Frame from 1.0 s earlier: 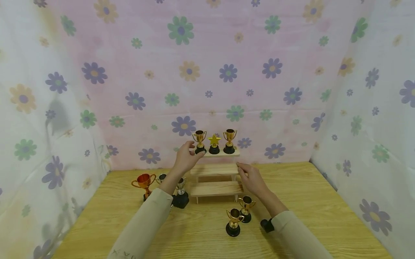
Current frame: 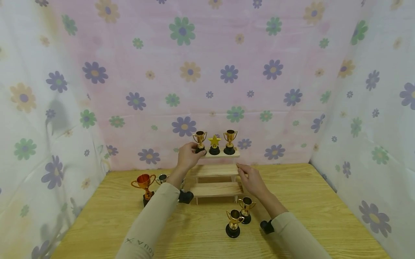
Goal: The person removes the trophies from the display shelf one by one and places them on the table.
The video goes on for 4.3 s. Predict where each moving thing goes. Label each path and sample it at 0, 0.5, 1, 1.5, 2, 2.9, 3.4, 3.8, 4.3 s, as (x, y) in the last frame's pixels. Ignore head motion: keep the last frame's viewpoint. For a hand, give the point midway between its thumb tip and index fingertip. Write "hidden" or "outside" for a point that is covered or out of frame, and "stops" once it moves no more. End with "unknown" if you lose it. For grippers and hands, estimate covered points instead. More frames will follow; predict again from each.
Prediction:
small gold cup trophy: (200, 142) (200, 143) (200, 143) (198, 142) (199, 145) (205, 158) (205, 166) (206, 173) (207, 180)
left hand: (199, 148) (199, 149) (198, 149) (197, 148) (198, 152) (204, 166) (205, 174) (205, 180) (206, 187)

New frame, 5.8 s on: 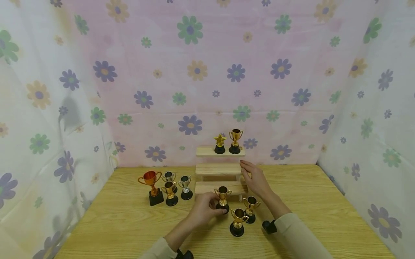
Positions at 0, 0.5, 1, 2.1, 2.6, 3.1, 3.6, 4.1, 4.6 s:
small gold cup trophy: (223, 199) (226, 204) (229, 206) stops
left hand: (220, 207) (224, 213) (227, 213) (212, 198) (204, 167) (208, 150) (213, 146) (216, 147) (216, 147)

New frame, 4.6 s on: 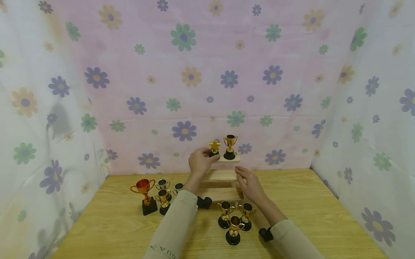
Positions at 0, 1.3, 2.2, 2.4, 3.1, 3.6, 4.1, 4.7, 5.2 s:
gold star trophy: (215, 149) (207, 148) (203, 155) (202, 157) (202, 168) (202, 175) (203, 181) (204, 191) (207, 202)
left hand: (211, 153) (204, 152) (200, 160) (199, 162) (199, 172) (200, 180) (200, 185) (202, 194) (204, 208)

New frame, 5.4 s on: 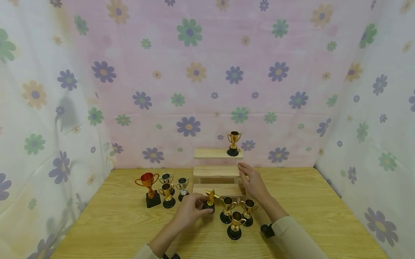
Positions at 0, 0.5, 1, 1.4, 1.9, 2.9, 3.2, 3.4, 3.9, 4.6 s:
gold star trophy: (210, 201) (211, 206) (210, 212) stops
left hand: (207, 205) (208, 212) (207, 218) (206, 220) (202, 216) (215, 157) (221, 150) (223, 148) (229, 146) (230, 148)

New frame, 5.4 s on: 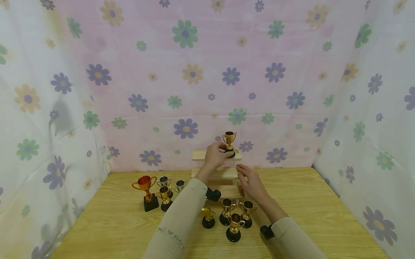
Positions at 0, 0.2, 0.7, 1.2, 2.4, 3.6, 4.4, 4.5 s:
small gold cup trophy: (229, 144) (228, 143) (223, 144) (220, 147) (208, 163) (191, 183) (186, 199) (185, 201)
left hand: (226, 149) (225, 149) (221, 149) (219, 153) (207, 170) (190, 189) (184, 205) (184, 207)

